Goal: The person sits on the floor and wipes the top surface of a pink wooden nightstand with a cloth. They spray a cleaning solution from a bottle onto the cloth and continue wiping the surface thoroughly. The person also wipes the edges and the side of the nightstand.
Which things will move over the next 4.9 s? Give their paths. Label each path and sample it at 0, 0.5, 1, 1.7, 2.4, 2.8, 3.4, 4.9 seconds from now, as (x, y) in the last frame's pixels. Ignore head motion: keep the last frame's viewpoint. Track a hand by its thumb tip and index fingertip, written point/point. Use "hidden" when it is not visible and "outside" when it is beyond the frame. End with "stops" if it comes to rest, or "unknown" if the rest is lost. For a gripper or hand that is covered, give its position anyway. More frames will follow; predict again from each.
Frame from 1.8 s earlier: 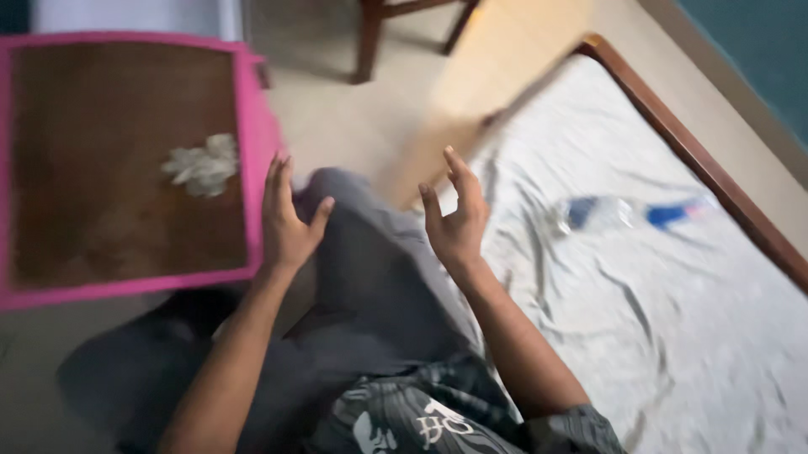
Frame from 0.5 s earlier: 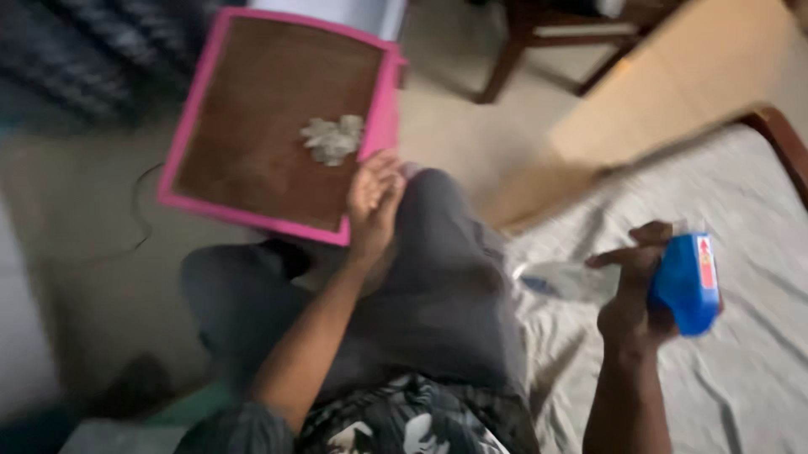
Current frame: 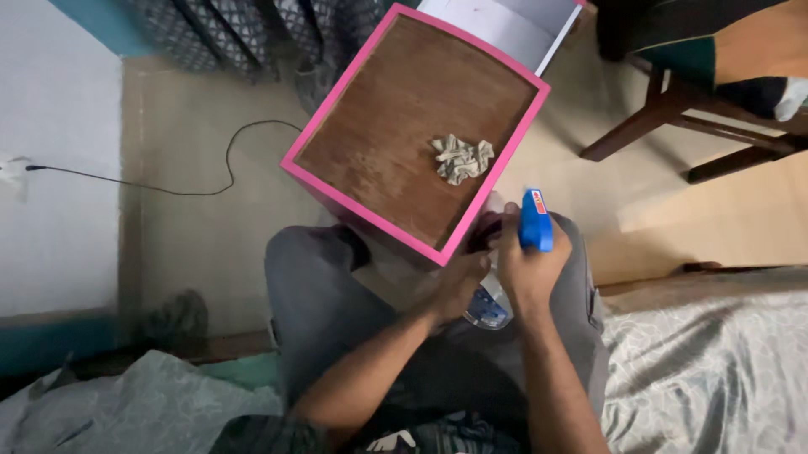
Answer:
clear spray bottle with blue trigger head: (509, 262) (468, 254) (481, 257) (492, 265) (491, 264) (483, 257) (496, 266) (482, 249)
left hand: (482, 261)/(500, 255) (439, 248)/(473, 259) (448, 246)/(467, 244) (465, 243)/(481, 269) (461, 246)/(477, 260) (450, 243)/(475, 253) (475, 239)/(478, 268) (454, 240)/(468, 237)
right hand: (507, 206)/(507, 225) (448, 206)/(458, 217) (474, 200)/(473, 220) (500, 210)/(492, 229) (494, 213)/(488, 220) (473, 209)/(471, 225) (519, 213)/(511, 226) (474, 206)/(473, 207)

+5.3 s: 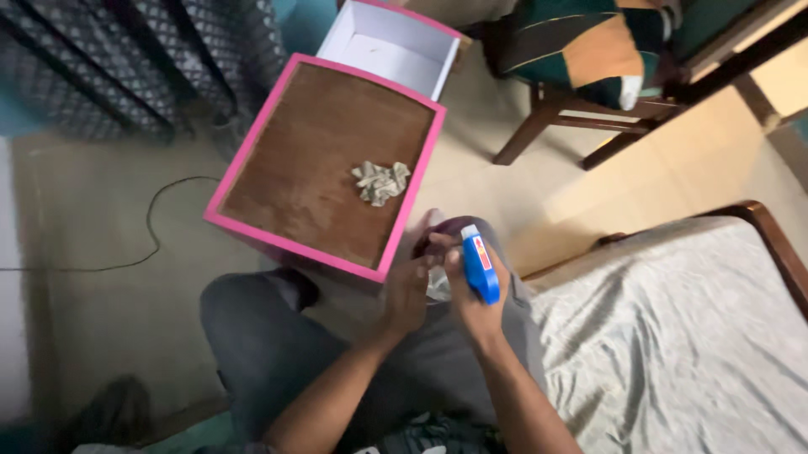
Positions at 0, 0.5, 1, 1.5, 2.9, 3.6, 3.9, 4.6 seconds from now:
clear spray bottle with blue trigger head: (454, 271) (625, 345) (653, 389) (651, 395) (670, 413) (694, 419) (679, 415) (667, 417)
left hand: (424, 266)/(437, 262) (581, 348)/(583, 302) (618, 401)/(641, 361) (614, 406)/(652, 364) (613, 396)/(646, 357) (624, 392)/(648, 349) (632, 393)/(653, 347) (635, 392)/(656, 345)
right hand: (450, 251)/(449, 242) (655, 321)/(646, 311) (696, 366)/(694, 356) (668, 373)/(762, 414) (715, 407)/(727, 411) (699, 391)/outside (679, 394)/outside (680, 394)/(677, 402)

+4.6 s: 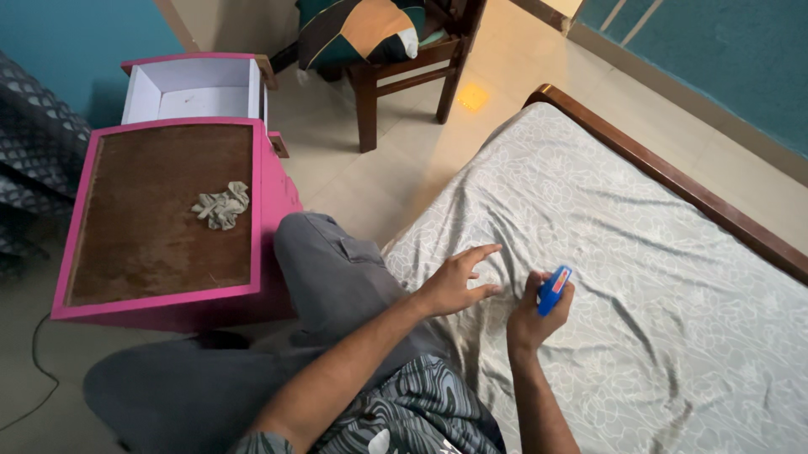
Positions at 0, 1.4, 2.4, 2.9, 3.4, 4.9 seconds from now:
clear spray bottle with blue trigger head: (540, 295) (569, 283) (585, 277) (585, 277) (585, 277) hidden
crumpled grey cloth: (222, 206) (222, 206) (222, 206) (222, 206) (222, 206) (123, 238)
left hand: (501, 290)/(501, 243) (526, 302)/(530, 254) (522, 292)/(520, 244) (510, 290)/(505, 243) (441, 258)/(429, 215) (99, 277)/(73, 272)
right hand: (537, 272)/(542, 279) (543, 273)/(595, 265) (555, 300)/(590, 310) (560, 296)/(627, 318) (441, 269)/(482, 252) (169, 275)/(159, 245)

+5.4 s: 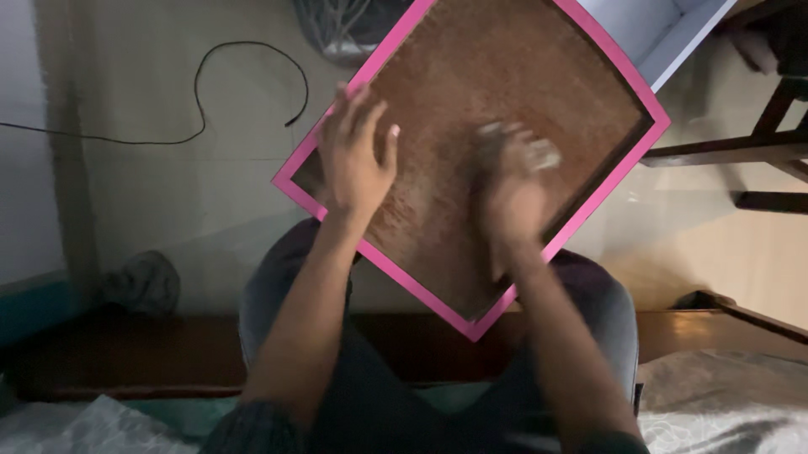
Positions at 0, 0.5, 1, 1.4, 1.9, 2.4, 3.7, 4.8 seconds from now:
crumpled grey cloth: (518, 149) (517, 135) (516, 138) (436, 224) (391, 224) (358, 189) (401, 201) (463, 221)
left hand: (391, 129)/(380, 103) (374, 143)/(360, 102) (365, 142)/(364, 101) (365, 144)/(366, 102) (332, 135)/(331, 116) (335, 135)/(332, 135) (355, 139)/(337, 138) (360, 130)/(344, 117)
right hand: (501, 179)/(511, 145) (500, 155)/(490, 125) (505, 162)/(500, 120) (453, 251)/(429, 209) (403, 256)/(387, 220) (341, 203)/(336, 190) (409, 214)/(428, 197) (426, 202)/(461, 162)

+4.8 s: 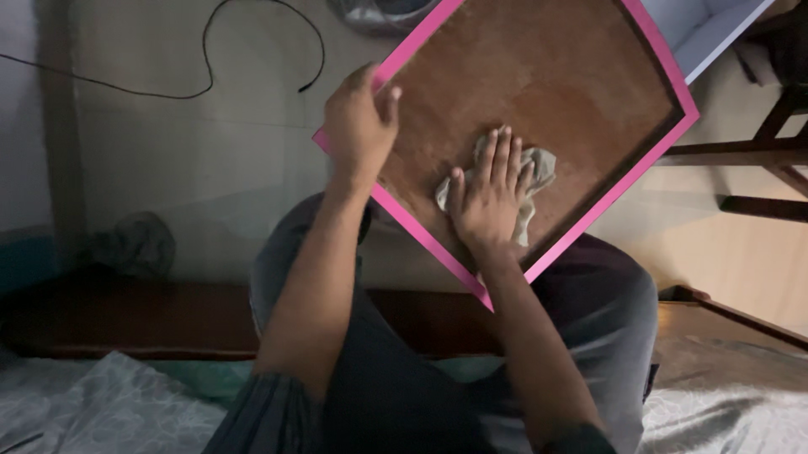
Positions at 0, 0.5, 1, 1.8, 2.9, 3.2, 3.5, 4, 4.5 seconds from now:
crumpled grey cloth: (502, 187) (502, 128) (517, 179) (537, 182) (540, 178) (510, 191) (563, 175) (599, 193) (567, 215)
left hand: (399, 87)/(383, 72) (431, 106)/(416, 56) (430, 107)/(416, 58) (430, 108)/(414, 60) (444, 118)/(412, 60) stops
right hand: (457, 170)/(496, 131) (457, 122)/(488, 78) (484, 173)/(515, 138) (499, 170)/(536, 140) (542, 208)/(540, 173) (490, 228)/(491, 196) (547, 214)/(549, 190) (594, 210)/(594, 187) (577, 232)/(598, 201)

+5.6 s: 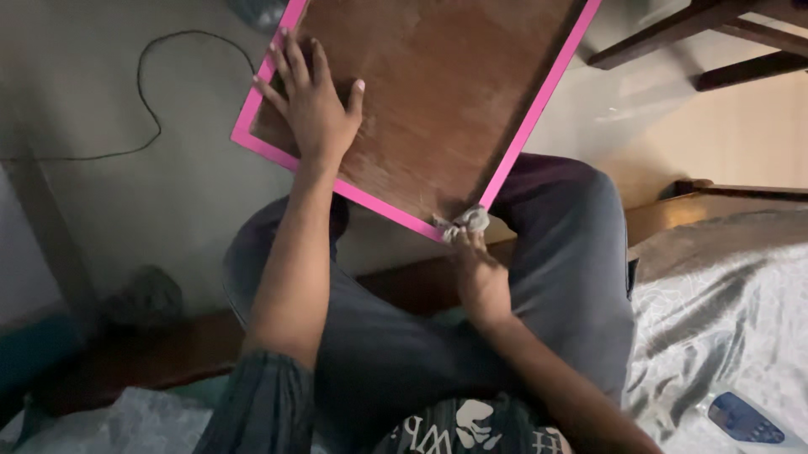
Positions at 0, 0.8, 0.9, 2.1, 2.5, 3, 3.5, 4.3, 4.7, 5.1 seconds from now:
crumpled grey cloth: (463, 226) (476, 211) (469, 214) (481, 176) (434, 159) (466, 138) (428, 158) (450, 122) (525, 124) (424, 174)
pink nightstand with brown wooden top: (419, 76) (419, 76) (424, 61) (357, 71) (369, 88) stops
left hand: (360, 86)/(313, 44) (454, 179)/(426, 150) (424, 175)/(378, 149) (276, 133)/(245, 103) (400, 203)/(392, 154) (431, 214)/(413, 161) (397, 160)/(397, 145) (384, 122)/(374, 89) stops
right hand: (462, 254)/(464, 229) (464, 235)/(462, 216) (463, 235)/(464, 210) (481, 203)/(483, 179) (434, 197)/(420, 165) (469, 158)/(462, 132) (427, 190)/(422, 157) (459, 143)/(440, 125) (525, 140)/(528, 127) (440, 199)/(432, 181)

